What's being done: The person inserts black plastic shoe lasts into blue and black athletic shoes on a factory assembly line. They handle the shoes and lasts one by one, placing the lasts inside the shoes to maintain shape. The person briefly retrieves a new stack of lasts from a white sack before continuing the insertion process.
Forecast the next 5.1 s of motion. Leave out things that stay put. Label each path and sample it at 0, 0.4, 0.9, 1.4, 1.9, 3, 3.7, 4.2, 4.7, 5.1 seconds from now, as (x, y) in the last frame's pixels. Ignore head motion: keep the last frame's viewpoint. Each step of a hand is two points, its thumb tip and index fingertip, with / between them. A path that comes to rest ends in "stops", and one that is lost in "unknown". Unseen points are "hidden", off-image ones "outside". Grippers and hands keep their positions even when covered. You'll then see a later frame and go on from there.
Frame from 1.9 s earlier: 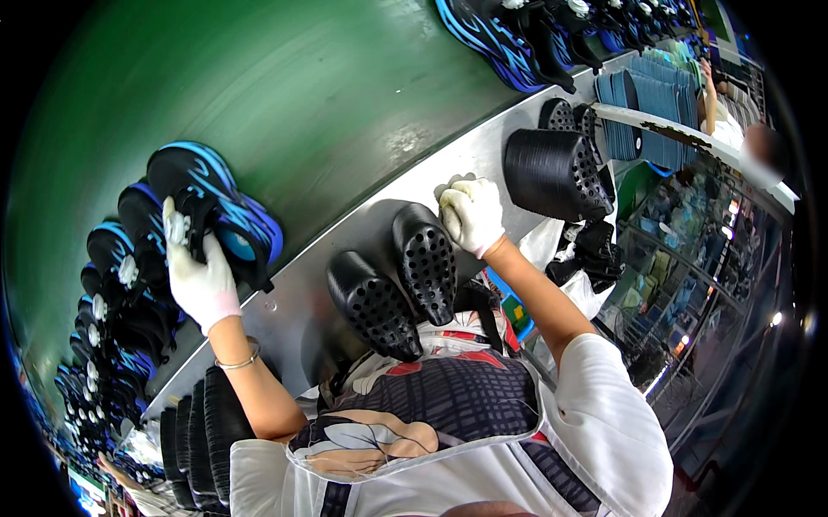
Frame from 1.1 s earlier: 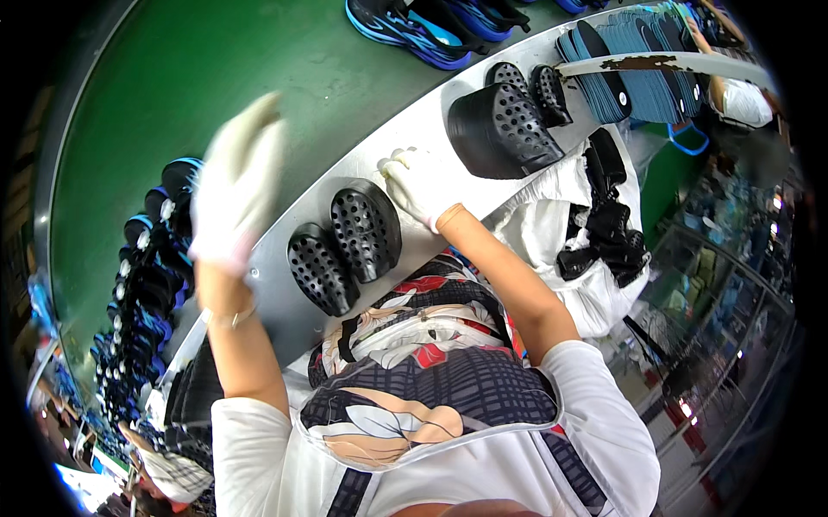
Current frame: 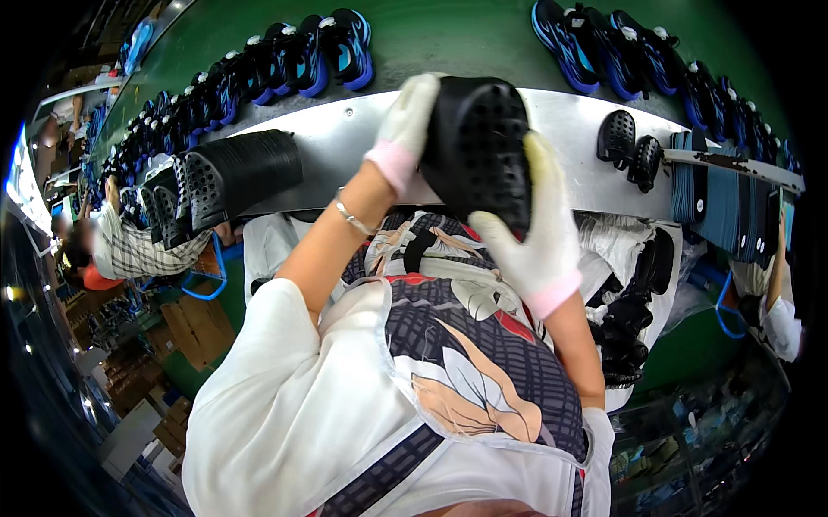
stack of black plastic shoe lasts: (476, 149) (403, 129) (423, 128) (383, 129) (400, 128) (446, 118) (446, 118) (446, 118) hidden hidden
blue chair with wooden seat: hidden hidden hidden hidden hidden (504, 379) (441, 331) (428, 329) (441, 366) (476, 381)
left hand: (426, 80)/(447, 83) (376, 102)/(402, 111) (393, 98)/(402, 108) (389, 121)/(414, 127) (403, 124)/(429, 139) (393, 46)/(416, 46) outside outside (697, 120)/(693, 102) (672, 252)/(671, 222)
right hand: (485, 216)/(536, 138) (395, 176)/(432, 115) (425, 174)/(465, 121) (380, 183)/(390, 121) (400, 185)/(410, 119) (493, 245)/(521, 219) (484, 382)/(485, 386) (453, 390)/(448, 393) (467, 416)/(466, 419) (519, 414)/(520, 416)

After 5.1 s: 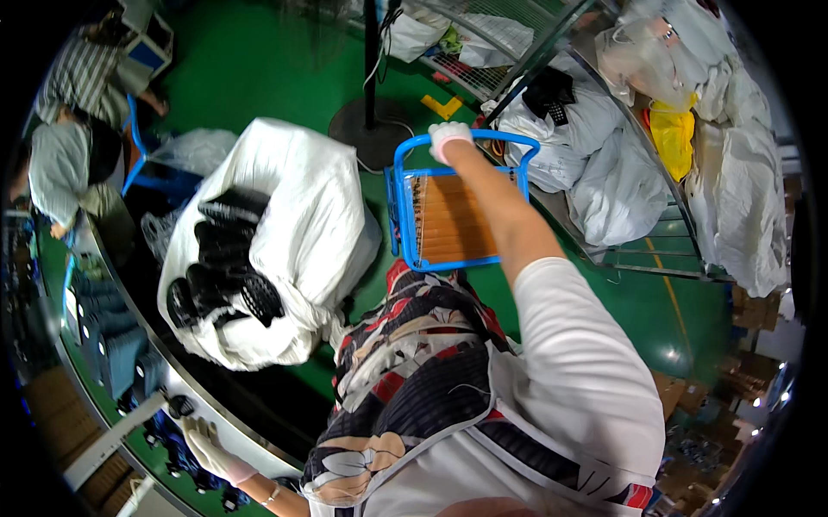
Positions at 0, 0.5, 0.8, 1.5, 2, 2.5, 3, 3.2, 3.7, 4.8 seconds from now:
blue chair with wooden seat: (453, 213) (462, 166) stops
white woven sack: (744, 207) (744, 207) (744, 207) (744, 207) (744, 207) (759, 236) (732, 238) (728, 226) (734, 202) (738, 199)
left hand: (189, 434)/(184, 419) (173, 352)/(176, 332) (248, 272)/(255, 254) (664, 247)/(667, 241) (773, 221)/(779, 225) (761, 236)/(760, 233) (760, 205)/(759, 194) (765, 178)/(765, 165) (752, 206)/(755, 197) (743, 184)/(753, 174)
right hand: (434, 146)/(437, 136) (447, 222)/(451, 219) (507, 327)/(510, 322) (611, 362)/(611, 360) (751, 299)/(757, 292) (774, 242)/(773, 244) (754, 233)/(753, 230) (756, 228)/(758, 208) (738, 170)/(731, 150) (753, 168)/(748, 157)

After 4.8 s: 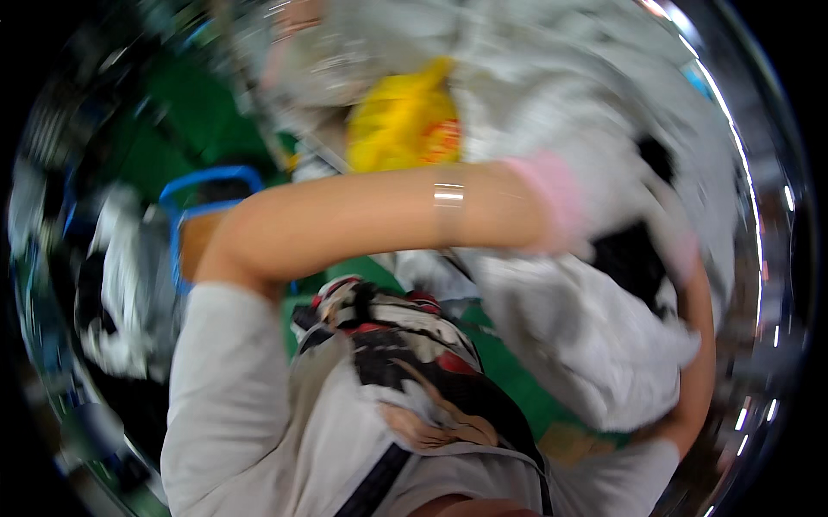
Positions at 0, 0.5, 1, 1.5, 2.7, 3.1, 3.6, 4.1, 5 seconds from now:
white woven sack: (582, 271) (542, 230) (566, 306) (541, 279) (542, 138) stops
stack of black plastic shoe lasts: hidden hidden (659, 256) (659, 256) (639, 324) (643, 331) (665, 361) (636, 386) (253, 195)
left hand: (586, 237)/(629, 203) (556, 190)/(593, 132) (600, 227)/(652, 195) (571, 333)/(580, 324) (675, 305)/(653, 281) (686, 318)/(668, 295) (701, 370)/(711, 343) (699, 446)/(716, 403) (117, 105)/(121, 123)
right hand: (638, 190)/(630, 167) (612, 147)/(602, 145) (617, 372)/(628, 349) (617, 398)/(616, 402) (573, 361)/(636, 358) (578, 355)/(635, 345) (575, 349)/(631, 338) (572, 345)/(631, 333) (314, 233)/(292, 167)

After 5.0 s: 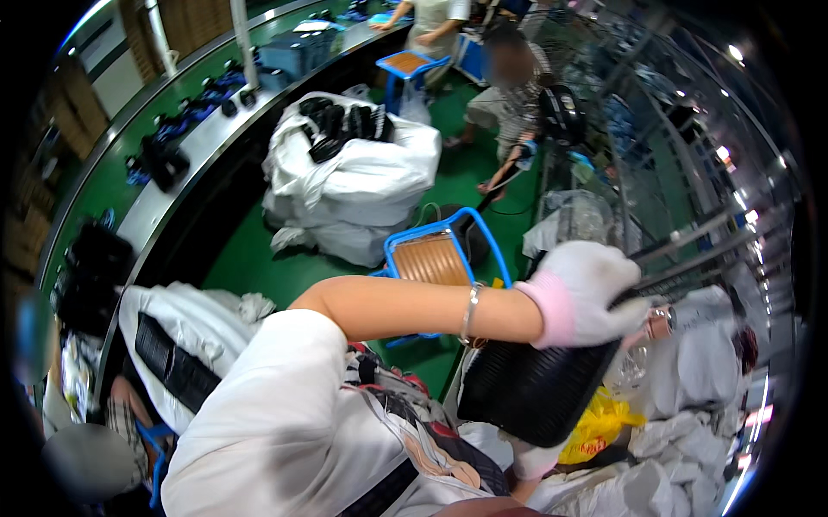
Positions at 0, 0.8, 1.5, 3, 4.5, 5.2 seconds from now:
stack of black plastic shoe lasts: (158, 160) (158, 160) (158, 160) (151, 140) (148, 139) (162, 159)
stack of black plastic shoe lasts: (537, 381) (341, 319) (252, 257) (187, 137) stops
left hand: (638, 308)/(613, 292) (306, 283)/(316, 295) (227, 262)/(238, 265) (162, 144)/(162, 142) (156, 142)/(149, 152) (152, 171)/(163, 181)
right hand: (509, 425)/(556, 394) (362, 320)/(358, 292) (259, 247)/(255, 225) (184, 141)/(183, 141) (187, 130)/(180, 146) (182, 134)/(177, 140)

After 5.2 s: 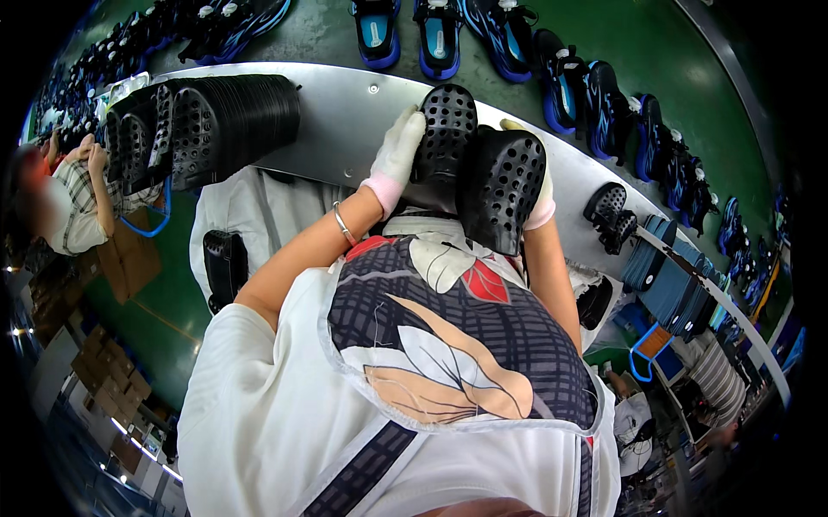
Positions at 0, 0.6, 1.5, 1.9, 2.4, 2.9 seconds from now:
stack of black plastic shoe lasts: (502, 184) (480, 215) stops
black and blue athletic shoe: (376, 28) (376, 28) outside (384, 20) stops
single black perforated shoe last: hidden (453, 122) (453, 122) (453, 122) (445, 122) (414, 106)
left hand: (410, 116)/(419, 113) (427, 108)/(412, 88) (451, 53)/(437, 33) (417, 69)/(414, 61) (406, 87)/(408, 83) (373, 42)/(433, 54)
right hand: (525, 136)/(506, 129) (583, 179)/(572, 151) (467, 187)/(474, 151) (453, 173)/(465, 149) (453, 170)/(452, 142) (453, 174)/(450, 135)

